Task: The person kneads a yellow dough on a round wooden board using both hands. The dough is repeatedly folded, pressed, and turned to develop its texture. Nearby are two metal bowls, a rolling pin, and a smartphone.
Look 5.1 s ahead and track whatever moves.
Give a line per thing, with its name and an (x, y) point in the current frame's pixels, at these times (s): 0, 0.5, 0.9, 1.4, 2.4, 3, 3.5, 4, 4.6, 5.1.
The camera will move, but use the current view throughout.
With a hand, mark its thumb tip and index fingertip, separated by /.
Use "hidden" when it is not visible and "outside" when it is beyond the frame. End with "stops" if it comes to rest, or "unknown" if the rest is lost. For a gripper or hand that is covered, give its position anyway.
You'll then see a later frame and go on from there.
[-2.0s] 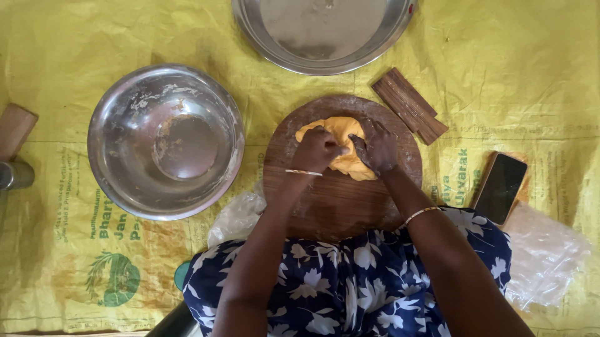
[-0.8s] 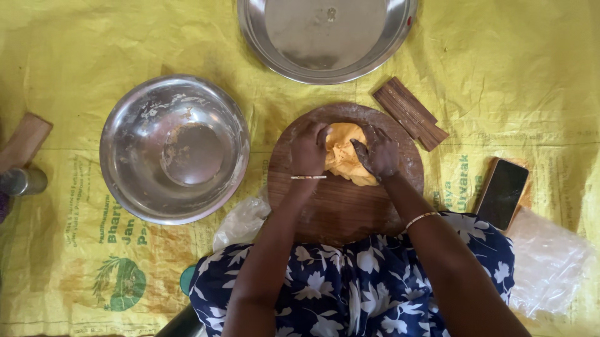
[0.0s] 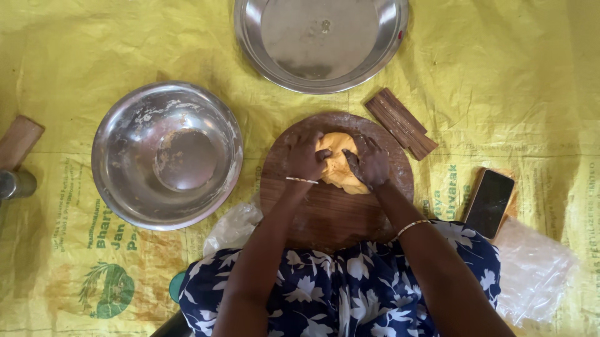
yellow dough: (338, 161) (344, 156) (326, 180) (326, 177) (335, 167) (330, 164) (327, 160) (328, 156) (335, 177) (341, 168)
left hand: (330, 153)/(322, 134) (339, 156)/(325, 130) (333, 199)/(334, 155) (333, 183)/(336, 156) (328, 178)/(325, 147) (321, 162)/(320, 139) (313, 144)/(312, 131) (322, 163)/(322, 135) (330, 190)/(322, 151) (333, 205)/(323, 162)
right hand: (346, 149)/(354, 133) (341, 162)/(351, 130) (339, 190)/(337, 159) (330, 184)/(342, 151) (347, 181)/(343, 151) (334, 159)/(332, 134) (331, 146)/(335, 126) (345, 161)/(341, 137) (342, 167)/(352, 143) (349, 131)/(356, 121)

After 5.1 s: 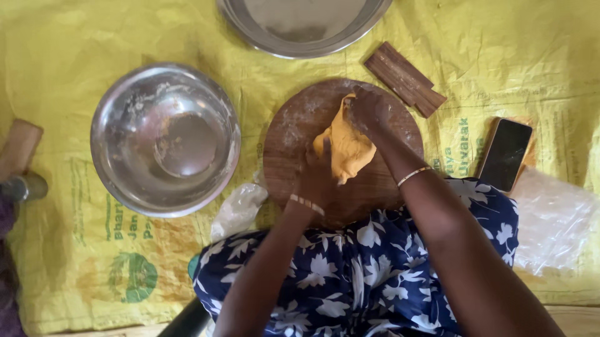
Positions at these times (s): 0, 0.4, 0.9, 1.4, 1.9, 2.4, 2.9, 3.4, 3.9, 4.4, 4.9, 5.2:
yellow dough: (345, 142) (352, 142) (349, 142) (344, 140) (339, 140) (337, 140) (337, 139) (337, 142) (339, 131) (340, 145) (335, 154) (340, 151)
left hand: (340, 181)/(325, 138) (325, 166)/(325, 136) (333, 173)/(323, 133) (346, 182)/(323, 143) (348, 179)/(325, 142) (336, 164)/(316, 137) (350, 177)/(322, 142) (336, 168)/(323, 140) (342, 164)/(326, 139) (348, 168)/(325, 143) (316, 124)/(303, 105) (332, 140)/(325, 122)
right hand: (350, 103)/(356, 91) (372, 110)/(382, 88) (345, 148)/(355, 97) (351, 119)/(352, 91) (345, 129)/(350, 97) (326, 132)/(330, 101) (326, 123)/(328, 89) (342, 140)/(337, 102) (338, 99)/(349, 74) (358, 139)/(346, 134) (350, 171)/(342, 163) (342, 135)/(354, 116)

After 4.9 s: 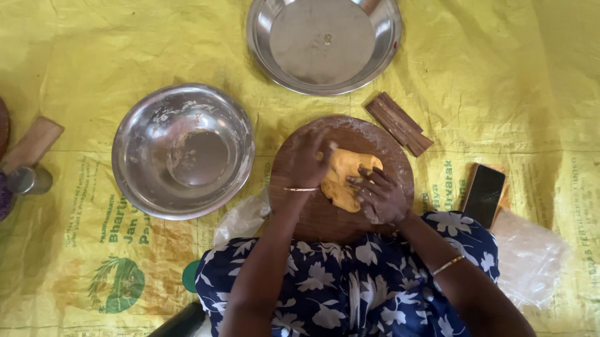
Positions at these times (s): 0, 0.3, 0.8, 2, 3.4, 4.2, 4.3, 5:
yellow dough: (349, 177) (350, 177) (350, 180) (348, 180) (335, 173) (335, 180) (337, 173) (334, 162)
left hand: (333, 148)/(323, 130) (344, 166)/(336, 149) (345, 173)/(331, 141) (343, 178)/(335, 158) (325, 145)/(325, 149) (326, 149)/(319, 150) (332, 152)/(323, 146) (339, 184)/(325, 130)
right hand: (363, 194)/(355, 186) (355, 161)/(366, 146) (349, 148)/(352, 136) (355, 179)/(363, 162) (335, 167)/(337, 145) (331, 162)/(342, 151) (335, 165)/(346, 150) (326, 160)/(333, 127)

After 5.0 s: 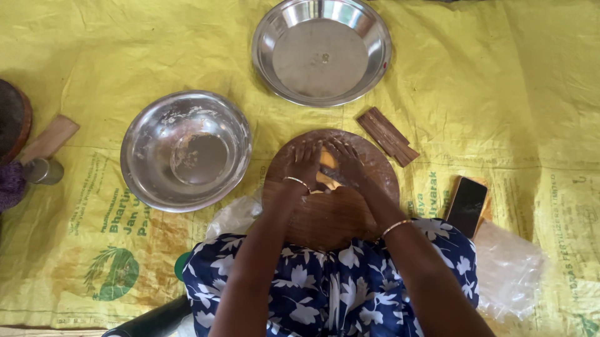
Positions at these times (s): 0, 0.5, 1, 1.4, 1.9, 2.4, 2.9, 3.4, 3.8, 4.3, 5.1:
yellow dough: (326, 168) (328, 166) (328, 159) (329, 159) (337, 190) (330, 176) (328, 167) (331, 187) (329, 187) (330, 182) (329, 170)
left hand: (330, 190)/(319, 139) (331, 187)/(319, 147) (333, 154)/(322, 139) (335, 158)/(318, 132) (328, 201)/(328, 180) (323, 178)/(324, 153) (321, 154)/(318, 134) (327, 201)/(328, 173) (319, 197)/(324, 164) (325, 171)/(325, 156) (318, 196)/(322, 169)
right hand: (318, 166)/(326, 137) (323, 175)/(328, 148) (328, 140)/(334, 130) (328, 145)/(343, 128) (347, 203)/(343, 190) (335, 179)/(333, 154) (330, 158)/(336, 136) (340, 208)/(336, 182) (332, 203)/(332, 170) (330, 179)/(333, 158) (334, 198)/(327, 177)

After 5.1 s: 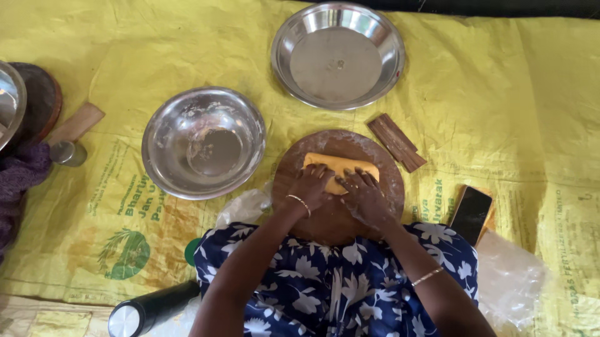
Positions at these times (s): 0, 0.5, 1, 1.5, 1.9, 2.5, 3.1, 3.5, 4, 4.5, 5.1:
yellow dough: (340, 170) (338, 169) (342, 164) (337, 170) (339, 183) (340, 173) (338, 171) (340, 172) (338, 173) (332, 175) (341, 162)
left hand: (328, 195)/(333, 168) (333, 184)/(335, 151) (341, 160)/(337, 142) (332, 192)/(331, 158) (329, 197)/(331, 158) (339, 170)/(335, 156) (331, 163)/(331, 154) (335, 177)/(333, 157) (318, 200)/(334, 168) (308, 208)/(329, 204) (315, 201)/(328, 197)
right hand: (343, 197)/(338, 176) (341, 183)/(343, 151) (350, 160)/(351, 142) (344, 189)/(345, 163) (346, 196)/(347, 163) (349, 169)/(347, 147) (348, 167)/(348, 147) (348, 178)/(349, 156) (343, 193)/(350, 154) (343, 195)/(350, 156) (349, 181)/(354, 143)

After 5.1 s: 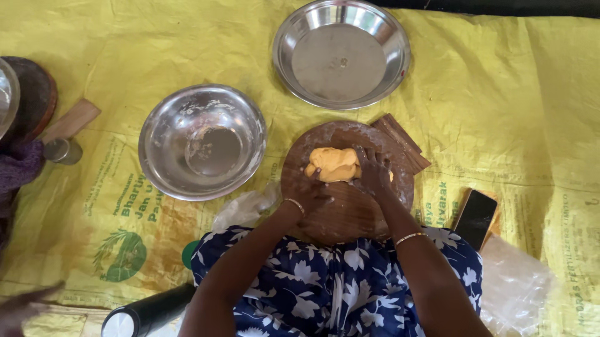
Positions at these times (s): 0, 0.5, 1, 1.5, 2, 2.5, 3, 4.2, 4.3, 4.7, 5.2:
yellow dough: (342, 165) (346, 165) (347, 168) (346, 178) (349, 169) (350, 182) (353, 180) (346, 176) (346, 173) stops
left hand: (315, 204)/(329, 200) (337, 180)/(342, 145) (337, 168)/(342, 149) (334, 186)/(343, 157) (333, 172)/(349, 156) (354, 198)/(355, 162) (352, 177)/(354, 162) (334, 182)/(342, 159) (334, 174)/(340, 154) (336, 172)/(336, 149) (321, 176)/(337, 159)
right hand: (351, 184)/(356, 146) (352, 185)/(357, 148) (353, 172)/(359, 148) (351, 194)/(360, 163) (369, 187)/(370, 164) (363, 186)/(372, 164) (369, 170)/(372, 156) (355, 178)/(356, 155) (356, 170)/(360, 148) (353, 167)/(361, 147) (370, 183)/(362, 164)

